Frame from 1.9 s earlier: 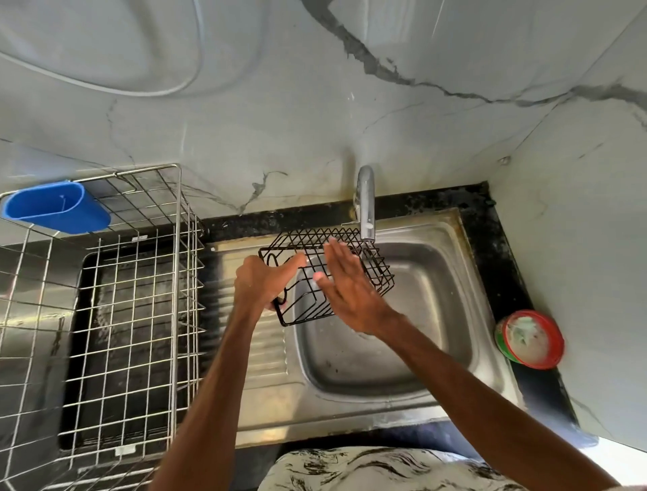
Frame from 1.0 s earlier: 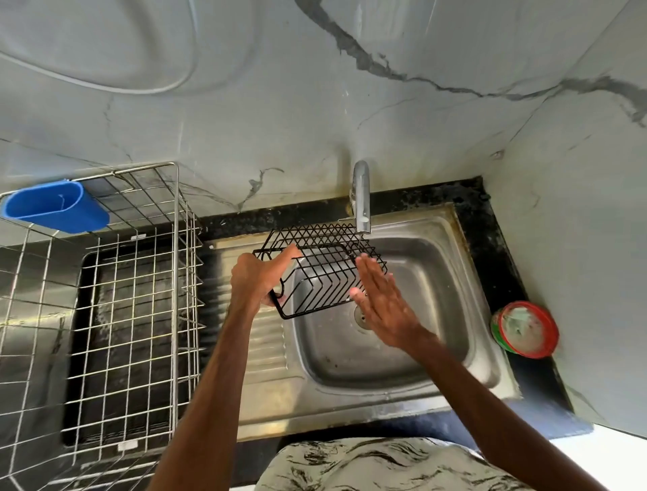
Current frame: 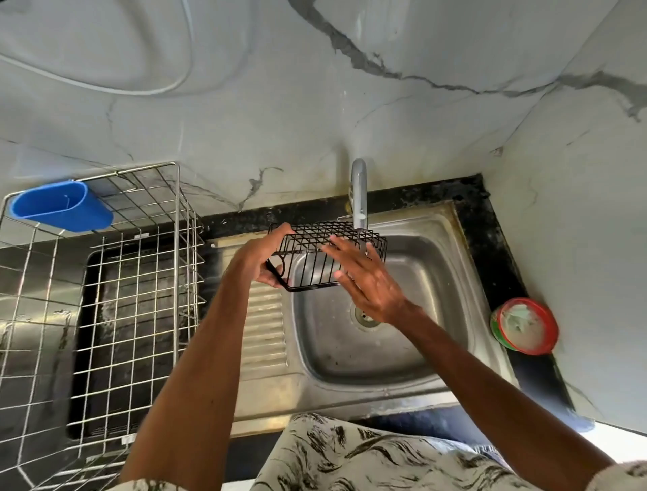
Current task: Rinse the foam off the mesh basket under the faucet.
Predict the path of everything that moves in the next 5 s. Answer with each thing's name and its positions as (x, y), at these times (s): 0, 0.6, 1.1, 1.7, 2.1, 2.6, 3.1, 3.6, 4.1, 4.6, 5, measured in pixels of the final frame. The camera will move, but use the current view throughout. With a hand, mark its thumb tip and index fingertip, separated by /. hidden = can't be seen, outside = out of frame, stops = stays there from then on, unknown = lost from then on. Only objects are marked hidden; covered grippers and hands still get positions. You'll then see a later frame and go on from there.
black wire mesh basket: (326, 255) (318, 263) (310, 274) (329, 286) (331, 290) (351, 284) (360, 266) (363, 264) (351, 271) (340, 268) (333, 267)
left hand: (299, 228)/(286, 255) (283, 245)/(268, 265) (284, 276)/(271, 284) (301, 303)/(291, 301) (305, 314)/(278, 275) (315, 297)/(300, 235) (330, 247)/(309, 247) (347, 258)/(323, 254) (344, 253)/(310, 263) (339, 253)/(303, 258) (343, 264)/(299, 257)
right hand: (339, 271)/(332, 242) (377, 250)/(374, 255) (364, 257)/(368, 259) (380, 266)/(380, 276) (389, 259)/(386, 275) (389, 281)/(385, 287) (405, 271)/(401, 282) (408, 263)/(415, 261) (335, 256)/(341, 226) (331, 253)/(335, 223) (365, 247)/(376, 239)

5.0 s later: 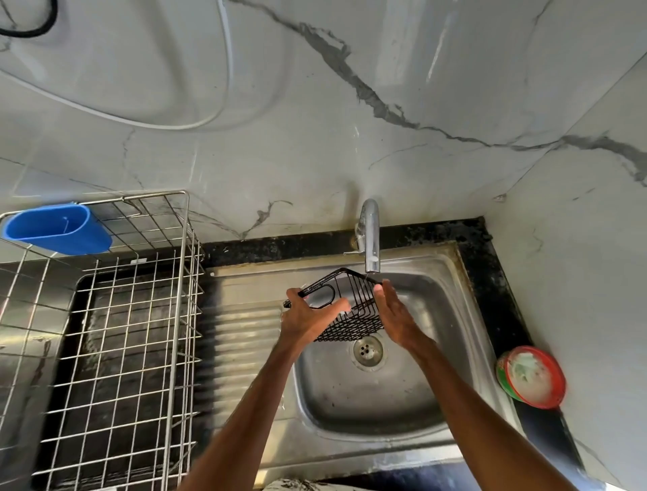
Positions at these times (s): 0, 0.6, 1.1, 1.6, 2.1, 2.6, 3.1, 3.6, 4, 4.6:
black wire mesh basket: (340, 306) (333, 305) (343, 292) (352, 288) (349, 291) (345, 291) (338, 293) (334, 291) (330, 294) (340, 303)
left hand: (351, 305)/(304, 293) (341, 301)/(300, 294) (350, 283)/(305, 275) (360, 272)/(319, 262) (354, 272)/(311, 270) (341, 275)/(306, 275) (333, 283)/(300, 282) (322, 281)/(293, 286) (312, 279)/(290, 293) (325, 294)/(297, 301)
right hand: (373, 287)/(382, 277) (363, 273)/(367, 274) (340, 329)/(356, 289) (355, 310)/(362, 278) (342, 299)/(360, 263) (354, 309)/(348, 288) (365, 308)/(367, 279) (355, 305)/(361, 274) (336, 307)/(348, 274) (332, 300)/(341, 271)

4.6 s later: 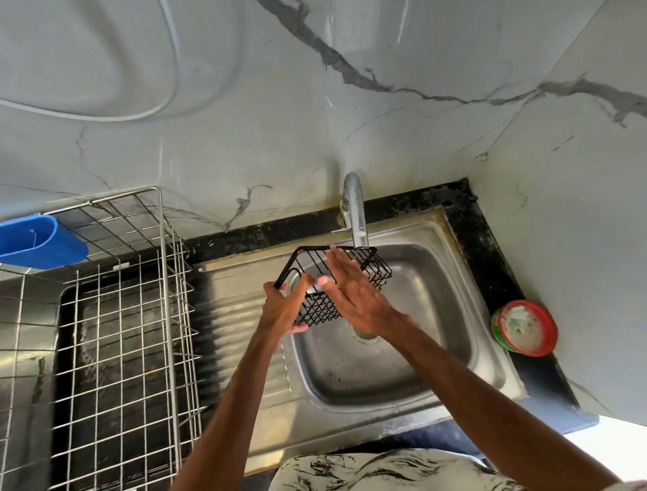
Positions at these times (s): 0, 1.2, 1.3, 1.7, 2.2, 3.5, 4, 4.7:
black wire mesh basket: (333, 282) (333, 280) (333, 278) (339, 269) (343, 286) (347, 301) (350, 303) (343, 297)
left hand: (316, 276)/(289, 285) (291, 281)/(279, 290) (295, 286)/(273, 288) (338, 274)/(304, 270) (350, 274)/(324, 288) (344, 302)/(331, 315) (341, 308)/(335, 325) (342, 295)/(341, 321)
right hand: (324, 281)/(330, 250) (370, 259)/(379, 263) (368, 258)/(383, 263) (359, 258)/(388, 245) (339, 279)/(377, 247) (357, 251)/(363, 250) (362, 248)/(368, 250) (346, 290)/(337, 258)

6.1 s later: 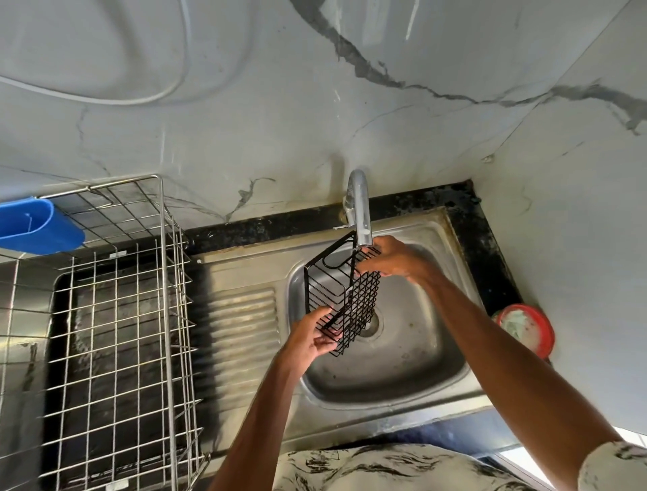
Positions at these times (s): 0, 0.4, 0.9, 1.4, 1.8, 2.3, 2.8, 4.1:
black wire mesh basket: (343, 293) (344, 276) (361, 274) (361, 274) (357, 281) (352, 280) (351, 284) (344, 268)
left hand: (335, 310)/(331, 320) (311, 288)/(308, 296) (355, 262)/(342, 265) (354, 258)/(330, 264) (343, 264)/(323, 272) (328, 263)/(311, 279) (332, 262)/(309, 277) (326, 254)/(312, 267)
right hand: (358, 269)/(367, 254) (348, 275)/(369, 248) (337, 284)/(354, 268) (340, 280)/(358, 252) (330, 286)/(337, 246) (326, 285)/(328, 250) (332, 268)/(335, 244) (367, 271)/(373, 243)

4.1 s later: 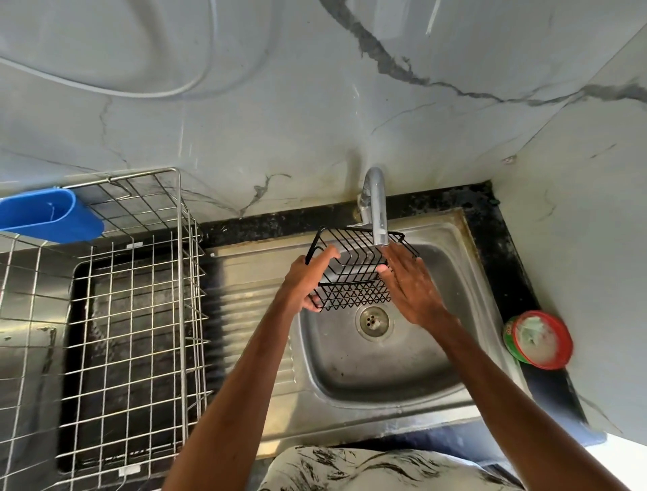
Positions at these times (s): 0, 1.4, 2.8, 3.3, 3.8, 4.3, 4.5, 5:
black wire mesh basket: (358, 267) (340, 288) (386, 294) (384, 307) (387, 301) (385, 296) (385, 297) (389, 302)
left hand: (340, 252)/(325, 265) (326, 284)/(309, 291) (329, 287)/(338, 281) (344, 269)/(345, 274) (340, 259)/(342, 265) (335, 254)/(346, 261) (337, 255)/(345, 263) (342, 252)/(346, 265)
right hand: (381, 271)/(388, 243) (374, 249)/(385, 249) (447, 288)/(442, 296) (372, 250)/(358, 256) (363, 243)/(356, 255) (360, 241)/(354, 250) (360, 240)/(353, 249) (358, 256)/(359, 243)

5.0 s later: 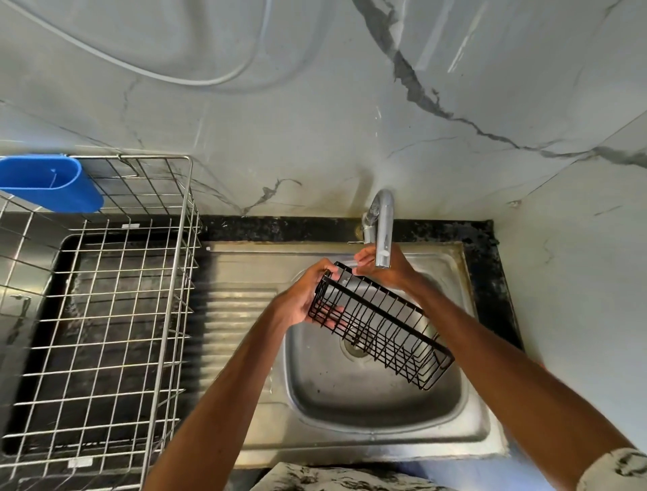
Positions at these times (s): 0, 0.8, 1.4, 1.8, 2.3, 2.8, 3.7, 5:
black wire mesh basket: (380, 325) (383, 329) (380, 328) (366, 307) (367, 311) (378, 313) (354, 302) (345, 331)
left hand: (341, 267)/(342, 280) (350, 265)/(349, 273) (356, 267)/(357, 270) (339, 252)/(343, 254) (338, 263)/(329, 267) (343, 269)/(338, 269) (320, 279)/(315, 268) (342, 290)/(335, 289)
right hand: (355, 274)/(358, 261) (355, 276)/(364, 273) (366, 288)/(366, 284) (358, 276)/(362, 269) (373, 289)/(369, 288) (354, 247)/(340, 273) (362, 258)/(354, 288) (370, 272)/(369, 282)

